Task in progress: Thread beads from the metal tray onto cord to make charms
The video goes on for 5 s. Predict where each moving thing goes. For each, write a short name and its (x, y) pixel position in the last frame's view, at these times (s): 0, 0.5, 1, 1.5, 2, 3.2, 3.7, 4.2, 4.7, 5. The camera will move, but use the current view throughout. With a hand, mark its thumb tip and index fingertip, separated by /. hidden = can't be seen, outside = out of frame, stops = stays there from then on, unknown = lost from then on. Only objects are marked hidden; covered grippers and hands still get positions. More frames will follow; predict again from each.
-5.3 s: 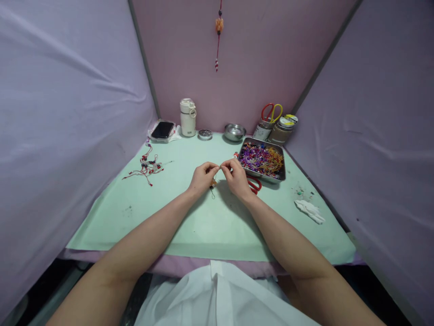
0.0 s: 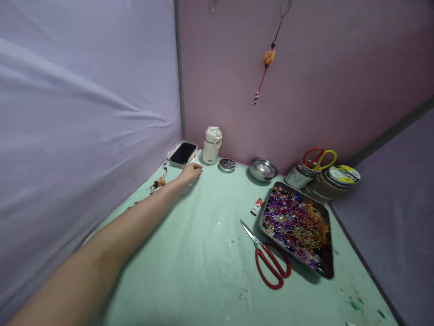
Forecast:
thin clear cord: hidden hidden hidden hidden hidden hidden hidden hidden (240, 245) (245, 260)
left hand: (203, 171)/(203, 168) (221, 174)/(218, 171) (212, 174)/(209, 178) (213, 175)/(209, 179) (209, 180)/(207, 182) (200, 166)/(198, 170) (208, 171)/(206, 174) (222, 187)/(221, 179) unknown

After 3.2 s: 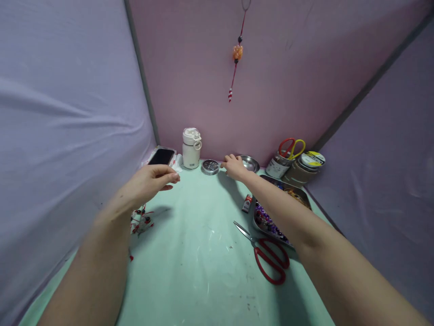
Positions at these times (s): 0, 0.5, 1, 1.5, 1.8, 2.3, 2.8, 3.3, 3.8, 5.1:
thin clear cord: hidden hidden hidden (240, 253) (247, 266) (221, 294) (221, 269) (221, 248) (221, 231) (211, 222)
left hand: (183, 175)/(181, 180) (192, 178)/(191, 182) (210, 192)/(207, 184) unknown
right hand: (227, 170)/(222, 168) (234, 167)/(233, 168) (235, 196)/(233, 198) (245, 257)/(242, 262) (268, 288)/(266, 294) (232, 318)/(227, 319) (234, 325)/(219, 284) (262, 245)/(262, 228) (233, 241)/(231, 231) (221, 194)/(217, 199)

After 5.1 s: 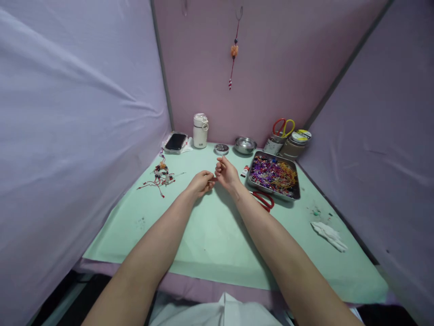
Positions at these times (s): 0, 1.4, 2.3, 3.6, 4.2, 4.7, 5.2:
red-handled scissors: (261, 199) (256, 199) (227, 179) (254, 210) stops
thin clear cord: (216, 176) hidden hidden hidden (241, 181) (236, 182) (232, 183)
left hand: (215, 174)/(212, 175) (206, 169)/(203, 168) (203, 167)/(200, 167) (222, 170)/(221, 171) (234, 184)/(236, 185) (227, 181)/(225, 185) (228, 186)/(229, 185)
right hand: (223, 154)/(220, 159) (263, 205)/(262, 202) (220, 174)/(223, 183) (250, 185)/(252, 188) (244, 175)/(243, 176) (241, 181)/(241, 185) (239, 182)/(236, 185)

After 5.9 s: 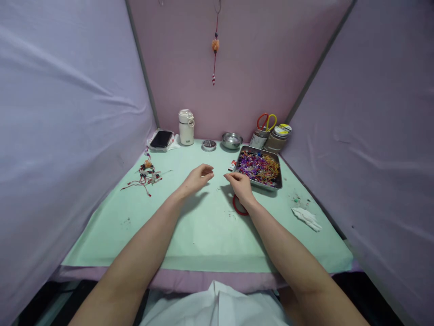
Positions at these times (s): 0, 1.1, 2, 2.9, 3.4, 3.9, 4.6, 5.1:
thin clear cord: hidden (220, 180) hidden hidden hidden (210, 171) stops
left hand: (215, 176)/(214, 171) (220, 180)/(218, 182) (214, 182)/(212, 184) (215, 182)/(212, 185) (214, 181)/(212, 183) (211, 171)/(208, 173) stops
right hand: (226, 174)/(224, 177) (223, 180)/(222, 184) (243, 172)/(240, 171) (248, 167)/(244, 169) (246, 167)/(244, 169) (217, 170)/(215, 169) (214, 172)/(216, 170) (214, 173)/(215, 171)

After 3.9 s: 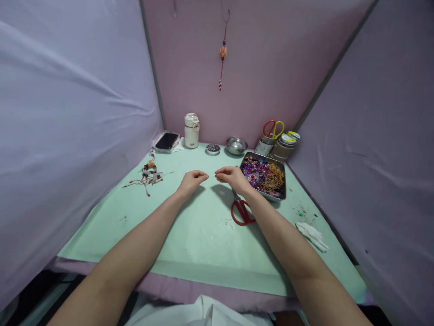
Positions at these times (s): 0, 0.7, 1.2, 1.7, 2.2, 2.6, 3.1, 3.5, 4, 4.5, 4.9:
right hand: (217, 175)/(216, 173) (213, 176)/(216, 175) (213, 177)/(215, 175) (213, 178)/(215, 176) (213, 178)/(214, 176) (213, 179)/(214, 176) (211, 178)/(212, 179) (215, 176)/(214, 180) (216, 176)/(216, 179) (227, 171)/(226, 173) (274, 190)/(267, 178)

